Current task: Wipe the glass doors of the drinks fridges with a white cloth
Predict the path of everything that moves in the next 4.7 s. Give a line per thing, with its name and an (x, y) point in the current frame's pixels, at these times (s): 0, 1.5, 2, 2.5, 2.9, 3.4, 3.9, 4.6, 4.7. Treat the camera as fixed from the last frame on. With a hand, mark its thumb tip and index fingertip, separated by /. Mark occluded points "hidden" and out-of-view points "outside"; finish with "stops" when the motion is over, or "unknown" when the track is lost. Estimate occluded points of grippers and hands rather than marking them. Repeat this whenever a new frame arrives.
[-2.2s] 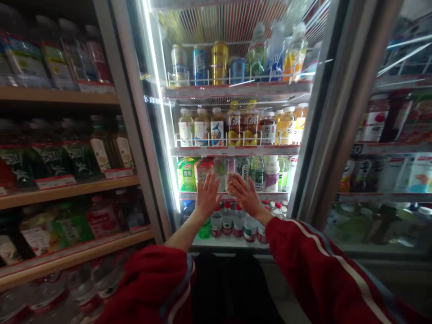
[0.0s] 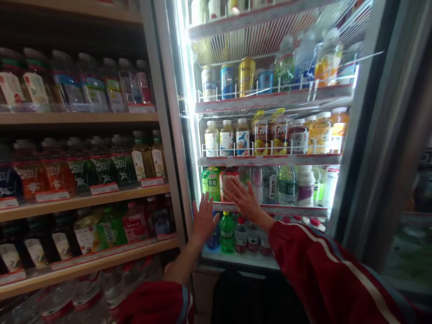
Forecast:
white cleaning cloth: (230, 189) (283, 200) (309, 199) (344, 200) (344, 152) (335, 152) (303, 142) (227, 136) (210, 136)
left hand: (216, 211)/(212, 197) (273, 219)/(272, 201) (299, 219)/(299, 200) (312, 218)/(313, 199) (307, 183)/(310, 166) (332, 163)/(340, 151) (303, 158)/(309, 144) (232, 145)/(231, 130) (216, 142)/(210, 128)
right hand: (233, 199)/(223, 191) (284, 212)/(276, 202) (308, 210)/(301, 199) (332, 208)/(337, 194) (333, 156)/(346, 137) (363, 154)/(372, 136) (312, 150)/(320, 132) (263, 149)/(262, 133) (262, 150)/(260, 135)

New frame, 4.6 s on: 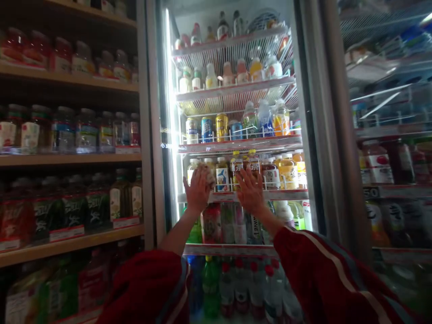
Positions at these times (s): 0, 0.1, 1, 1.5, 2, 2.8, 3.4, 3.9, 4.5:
white cleaning cloth: (205, 176) (189, 176) (199, 179) (198, 174) (220, 175) (268, 170) (312, 171) (272, 166) (248, 171)
left hand: (209, 184)/(208, 170) (194, 181)/(189, 169) (203, 187)/(202, 175) (205, 183)/(202, 169) (216, 196)/(205, 175) (233, 192)/(224, 174) (241, 191)/(237, 173) (243, 191)/(241, 173) (242, 186)/(244, 168)
right hand: (237, 188)/(234, 174) (237, 189)/(234, 175) (238, 190)/(235, 178) (238, 189)/(235, 177) (213, 189)/(210, 177) (261, 178)/(260, 166) (301, 176)/(306, 163) (269, 177)/(263, 165) (246, 184)/(244, 167)

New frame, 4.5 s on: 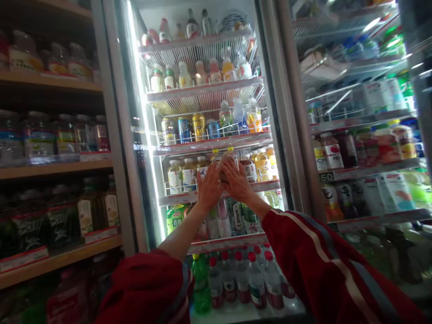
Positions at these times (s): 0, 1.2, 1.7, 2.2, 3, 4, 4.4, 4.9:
white cleaning cloth: (225, 168) (185, 172) (160, 178) (184, 170) (196, 165) (255, 149) (250, 149) (276, 143)
left hand: (220, 183)/(220, 166) (193, 179)/(189, 165) (167, 180)/(160, 169) (187, 176)/(185, 163) (198, 180)/(187, 162) (213, 186)/(202, 167) (216, 181)/(208, 165) (216, 178)/(209, 162)
right hand: (224, 181)/(220, 165) (221, 184)/(219, 171) (220, 185)/(217, 171) (220, 185)/(217, 172) (193, 179)/(189, 166) (248, 157)/(248, 146) (247, 157)/(243, 147) (265, 147)/(269, 136)

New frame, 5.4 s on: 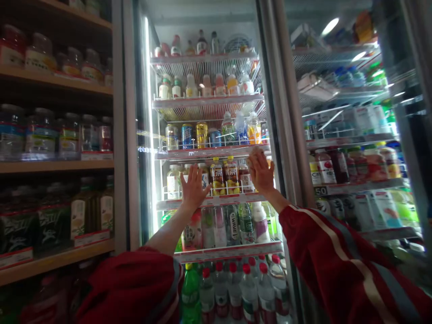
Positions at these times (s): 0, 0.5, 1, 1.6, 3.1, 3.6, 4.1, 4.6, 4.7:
white cleaning cloth: (255, 158) (237, 172) (232, 180) (229, 188) (169, 195) (178, 201) (190, 205) (203, 207) (197, 206)
left hand: (210, 183)/(202, 168) (214, 190)/(208, 175) (218, 203)/(213, 185) (212, 210)/(208, 193) (176, 202)/(172, 189) (182, 208)/(182, 194) (193, 214)/(194, 200) (204, 218)/(209, 204) (197, 216)/(200, 201)
right hand: (251, 168)/(249, 157) (236, 184)/(230, 174) (231, 194)/(226, 184) (229, 199)/(224, 188) (215, 204)/(210, 191) (215, 207)/(210, 194) (220, 209)/(215, 196) stops

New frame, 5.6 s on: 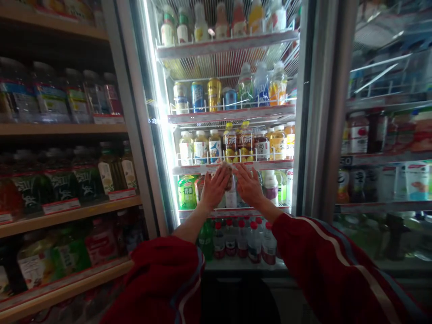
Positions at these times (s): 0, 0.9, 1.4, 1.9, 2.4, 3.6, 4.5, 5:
white cleaning cloth: (225, 176) (255, 172) (256, 172) (214, 175) (179, 181) (217, 186) (247, 182) (267, 180)
left hand: (223, 186)/(229, 174) (212, 200)/(205, 185) (217, 205)/(213, 190) (191, 209)/(184, 196) (175, 218)/(166, 206) (207, 217)/(200, 200) (233, 212)/(229, 194) (250, 214)/(248, 195)
right hand: (238, 182)/(231, 170) (250, 183)/(247, 171) (251, 184)/(247, 172) (215, 186)/(208, 177) (183, 190)/(173, 185) (222, 199)/(212, 191) (247, 194)/(240, 183) (264, 192)/(259, 181)

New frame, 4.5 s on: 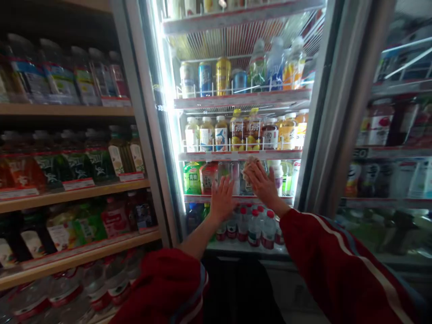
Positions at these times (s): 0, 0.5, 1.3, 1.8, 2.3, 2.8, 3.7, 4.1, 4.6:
white cleaning cloth: (252, 170) (272, 169) (298, 198) (262, 199) (227, 204) (193, 207) (189, 197) (203, 189) (214, 183)
left hand: (235, 198)/(233, 181) (252, 201)/(251, 183) (264, 216)/(265, 199) (244, 217)/(242, 200) (215, 219)/(213, 203) (187, 222)/(184, 208) (184, 219)/(179, 205) (196, 216)/(193, 201) (203, 210)/(200, 196)
right hand: (250, 182)/(244, 172) (268, 181)/(264, 170) (290, 205)/(293, 192) (263, 209)/(256, 199) (231, 211)/(221, 206) (197, 216)/(189, 211) (194, 207)/(184, 204) (207, 201)/(197, 195) (218, 194)/(208, 186)

